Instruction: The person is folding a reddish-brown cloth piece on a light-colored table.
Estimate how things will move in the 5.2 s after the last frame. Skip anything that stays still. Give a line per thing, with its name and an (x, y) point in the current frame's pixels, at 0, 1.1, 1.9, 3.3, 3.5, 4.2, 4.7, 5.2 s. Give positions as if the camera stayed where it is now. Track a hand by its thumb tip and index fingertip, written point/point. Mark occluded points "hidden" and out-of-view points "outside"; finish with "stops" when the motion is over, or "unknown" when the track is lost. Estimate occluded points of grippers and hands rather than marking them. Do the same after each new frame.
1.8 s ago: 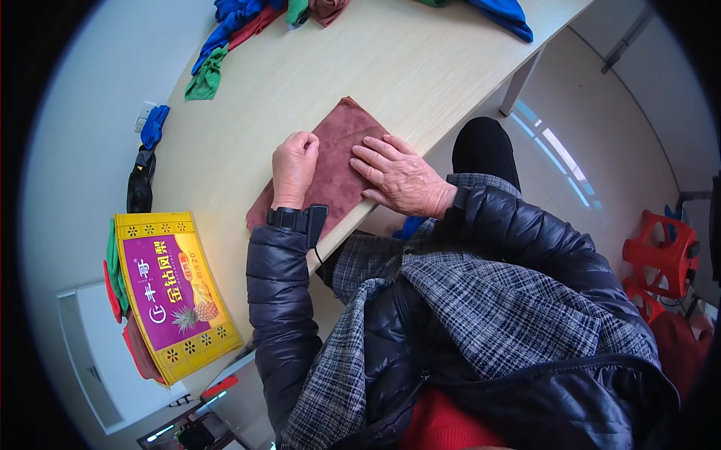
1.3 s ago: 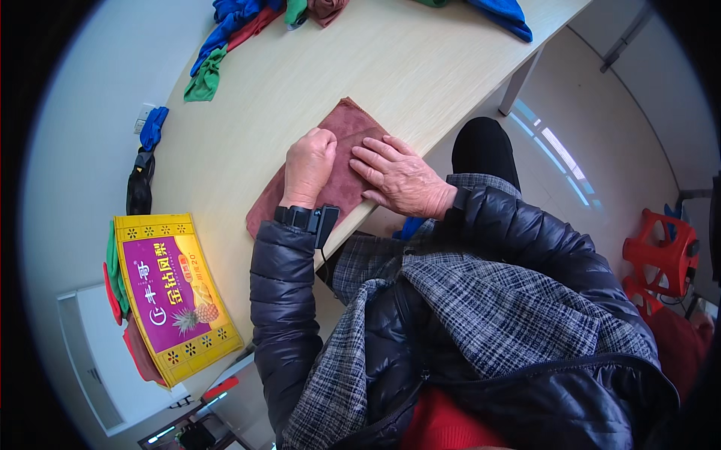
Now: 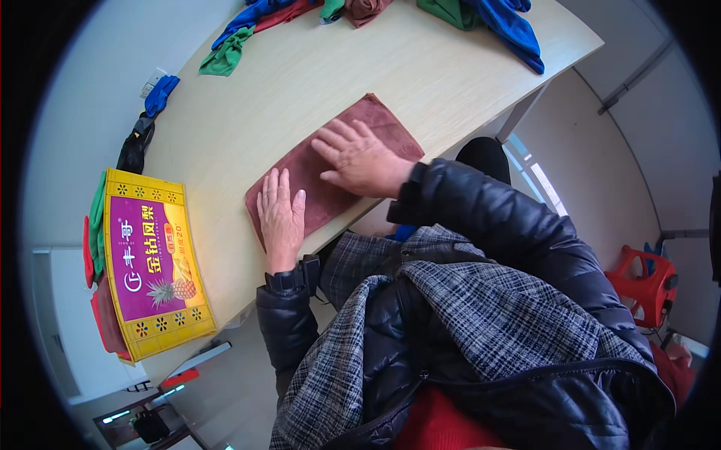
reddish-brown cloth: (326, 174) (322, 178) (316, 181) (328, 173) (330, 172) (323, 171) (303, 193) (314, 175)
left hand: (304, 196)/(287, 174) (265, 198)/(255, 186) (264, 203)/(239, 190) (306, 196)/(283, 174) (297, 201)/(273, 182) (272, 211)/(265, 213) (239, 225)/(245, 213) (256, 156)/(259, 153)
right hand: (326, 177)/(319, 143) (361, 144)/(361, 111) (362, 144)/(361, 112) (332, 167)/(326, 136) (356, 139)/(354, 109) (321, 181)/(317, 147) (309, 198)/(301, 168) (343, 244)/(323, 215)

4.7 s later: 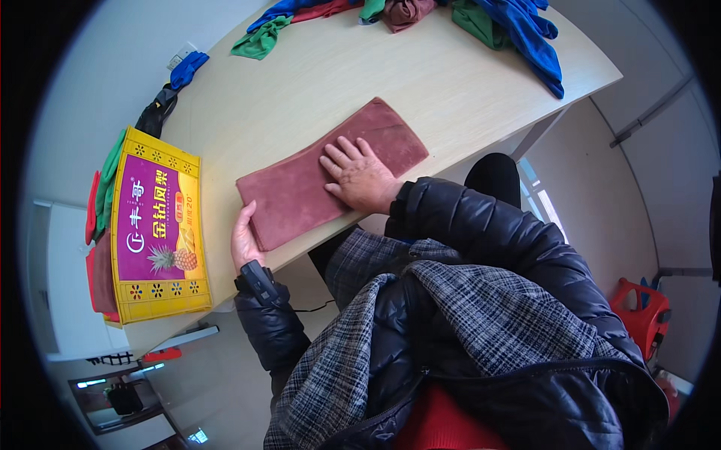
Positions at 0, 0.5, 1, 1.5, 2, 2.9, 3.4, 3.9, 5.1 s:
reddish-brown cloth: (321, 180) (337, 163) (361, 150) (358, 152) (357, 146) (347, 151) stops
left hand: (254, 202)/(260, 192) (284, 135)/(287, 134) (370, 117)/(363, 127) (342, 171)/(330, 151) (356, 179)/(335, 149) (357, 193)/(338, 164) (352, 191)/(348, 170) (349, 205)/(346, 177) (368, 206)/(351, 170)
right hand: (327, 186)/(323, 156) (355, 233)/(339, 203) (369, 233)/(348, 205) (371, 224)/(347, 205) (339, 170)/(334, 138) unknown

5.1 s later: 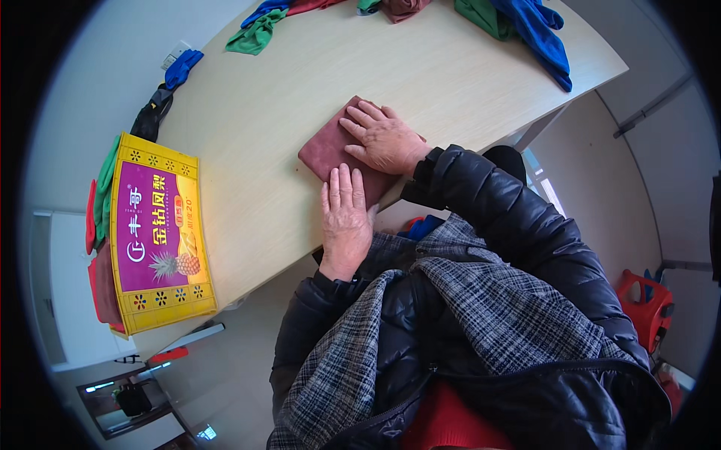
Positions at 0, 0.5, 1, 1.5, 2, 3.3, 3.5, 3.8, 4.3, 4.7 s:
reddish-brown cloth: (344, 150) (356, 156) (358, 157) (361, 155) (359, 151) (358, 150) (360, 152) (360, 151) (357, 151) (357, 159)
left hand: (373, 205)/(355, 169) (316, 164)/(303, 145) (339, 176)/(318, 155) (363, 155)/(338, 129) (373, 158)/(350, 129) unknown
right hand: (348, 149)/(345, 120) (387, 165)/(386, 141) (362, 151)/(363, 118) (362, 154)/(368, 116) (363, 157)/(363, 120) (364, 158)/(366, 119) (367, 159)/(367, 123) (364, 163)/(363, 127) (360, 170)/(358, 135) (372, 185)/(366, 148)

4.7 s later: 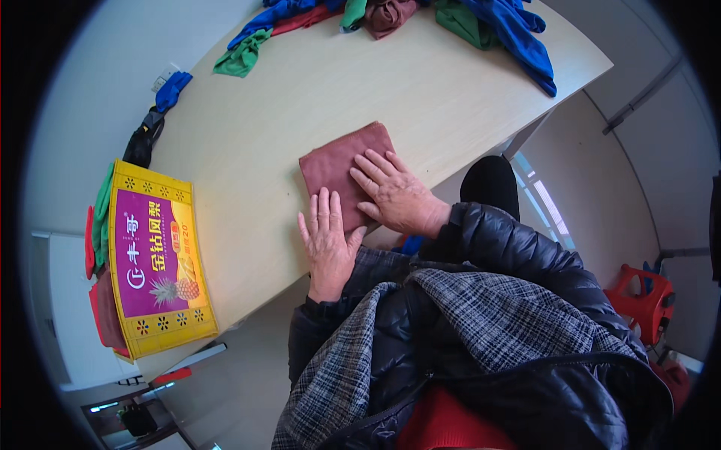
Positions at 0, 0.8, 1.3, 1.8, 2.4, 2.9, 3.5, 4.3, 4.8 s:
left hand: (363, 225)/(336, 192) (330, 208)/(309, 185) (344, 209)/(316, 184) (332, 200)/(310, 176) (364, 221)/(337, 192) (362, 222)/(335, 194) unknown
right hand: (362, 207)/(355, 170) (340, 207)/(330, 174) (339, 188)/(326, 160) (342, 175)/(334, 146) (346, 176)/(336, 155) unknown

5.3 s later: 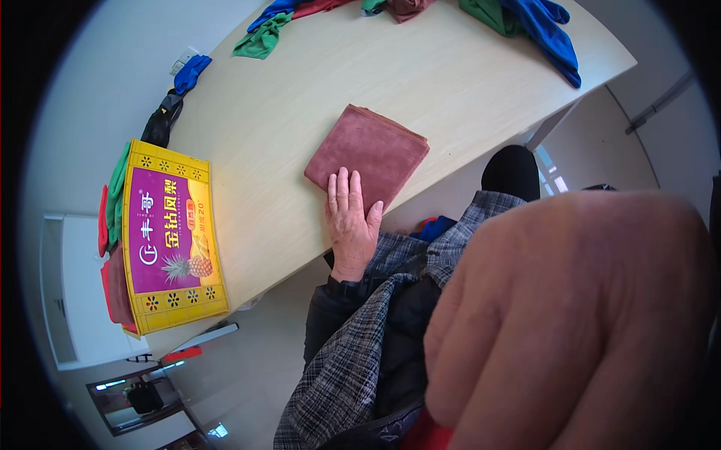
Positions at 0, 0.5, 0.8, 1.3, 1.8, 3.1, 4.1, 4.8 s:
reddish-brown cloth: (366, 159) (366, 159) (366, 159) (362, 160) (358, 161) (386, 149) (349, 218) (92, 180)

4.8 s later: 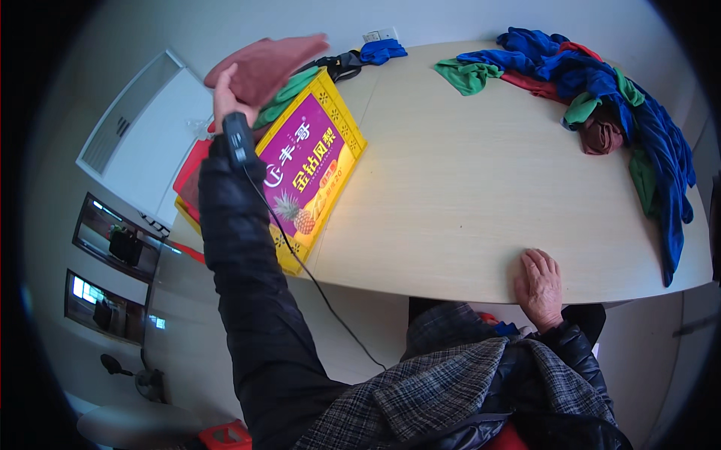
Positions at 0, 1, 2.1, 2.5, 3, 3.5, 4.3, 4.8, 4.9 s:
reddish-brown cloth: (265, 67) (281, 81) (279, 61) (277, 64) (274, 68) (267, 82) (289, 85) stops
left hand: (240, 65)/(251, 58) (246, 97)/(241, 86) (250, 58)/(247, 50) unknown
right hand: (523, 280)/(527, 255) (521, 281)/(526, 257) (522, 282)/(527, 257) (523, 284)/(528, 258) (520, 284)/(527, 257) (521, 282)/(528, 258) (518, 281)/(522, 259) (577, 235)/(574, 230) (595, 209)/(592, 207)

